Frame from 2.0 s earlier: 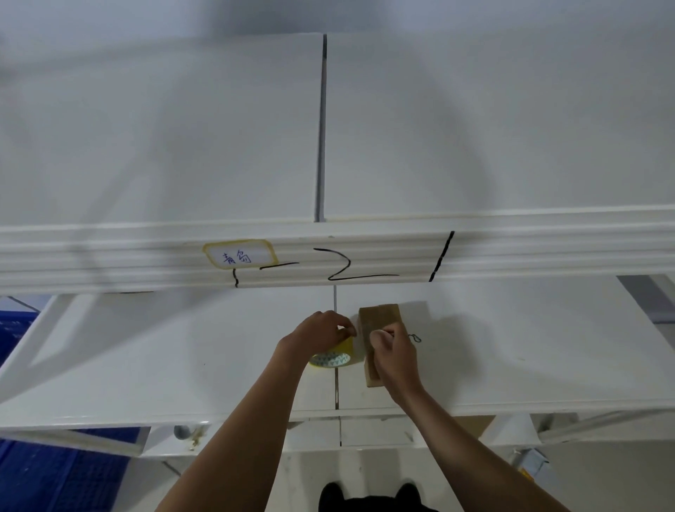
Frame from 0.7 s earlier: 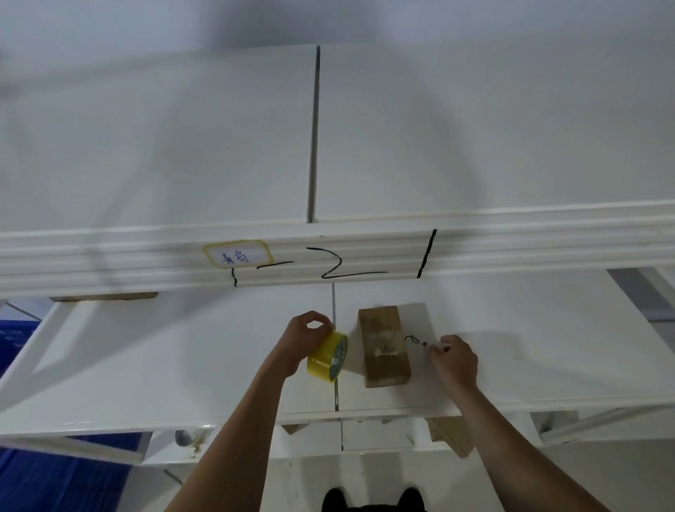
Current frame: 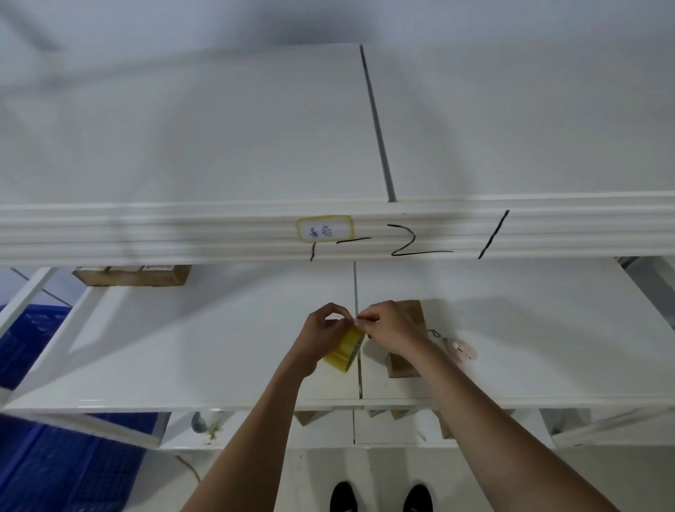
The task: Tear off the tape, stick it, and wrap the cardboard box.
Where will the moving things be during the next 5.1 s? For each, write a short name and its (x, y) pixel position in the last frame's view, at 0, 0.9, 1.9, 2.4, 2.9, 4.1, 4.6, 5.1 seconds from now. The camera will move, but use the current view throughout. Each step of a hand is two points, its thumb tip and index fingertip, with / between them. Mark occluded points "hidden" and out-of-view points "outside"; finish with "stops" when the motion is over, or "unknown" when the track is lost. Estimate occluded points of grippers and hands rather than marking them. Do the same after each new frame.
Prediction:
yellow tape roll: (345, 347) (330, 407) (277, 445) (277, 447) (278, 439) hidden (279, 433) (279, 433)
left hand: (347, 316)/(351, 320) (339, 381)/(329, 372) (275, 414)/(273, 429) (274, 425)/(272, 433) (274, 419)/(274, 428) (361, 341)/(363, 342) (383, 337)/(385, 337) (389, 332)/(387, 344)
right hand: (354, 319)/(356, 321) (342, 364)/(338, 370) (290, 377)/(284, 379) (293, 380)/(288, 385) (299, 374)/(285, 369) (404, 325)/(420, 314) (404, 335)/(423, 326) (406, 335)/(421, 328)

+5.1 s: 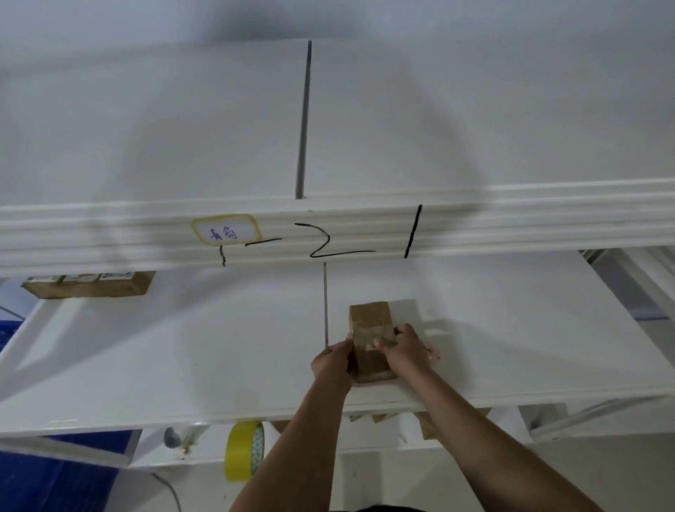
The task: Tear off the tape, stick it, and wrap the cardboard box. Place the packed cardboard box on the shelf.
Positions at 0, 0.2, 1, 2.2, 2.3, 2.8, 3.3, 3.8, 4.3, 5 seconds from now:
small cardboard box with label: (372, 341) (373, 340) (356, 323) (410, 321) (441, 315) (546, 317) (632, 321) (591, 332) (522, 348) (275, 377)
left hand: (357, 336)/(355, 348) (359, 341)/(359, 348) (334, 292)/(343, 310) (383, 289)/(366, 290) (401, 299)/(383, 278) (597, 308)/(522, 284) (655, 307)/(605, 284) (594, 299)/(562, 313) (515, 351)/(483, 316) (241, 387)/(221, 350)
right hand: (375, 337)/(391, 330) (375, 337)/(390, 330) (361, 309)/(363, 315) (413, 295)/(426, 318) (443, 295)/(462, 315) (593, 293)/(586, 287) (660, 298)/(617, 296) (635, 300)/(580, 318) (546, 332)/(529, 312) (289, 355)/(287, 310)

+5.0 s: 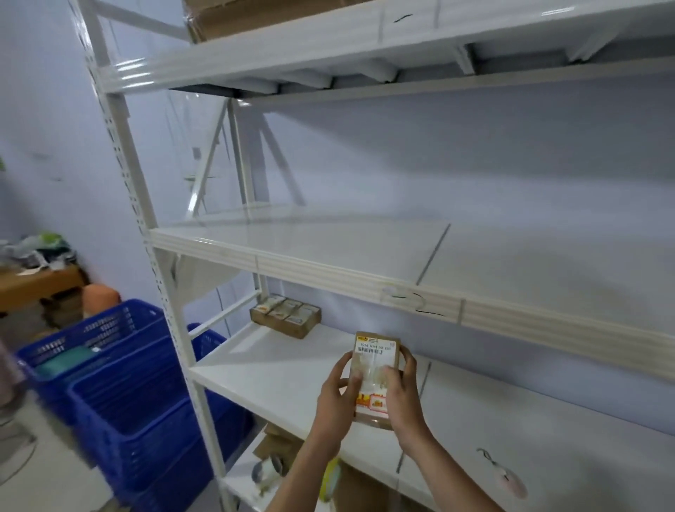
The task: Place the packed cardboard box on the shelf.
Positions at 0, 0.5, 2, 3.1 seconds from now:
small cardboard box with label: (374, 379) (305, 347) (287, 351) (317, 322)
left hand: (359, 369)/(355, 351) (291, 345)/(292, 332) (268, 359)/(284, 348) (305, 325)/(312, 321)
right hand: (386, 369)/(392, 345) (313, 340)/(320, 323) (283, 364)/(301, 353) (314, 325)/(327, 317)

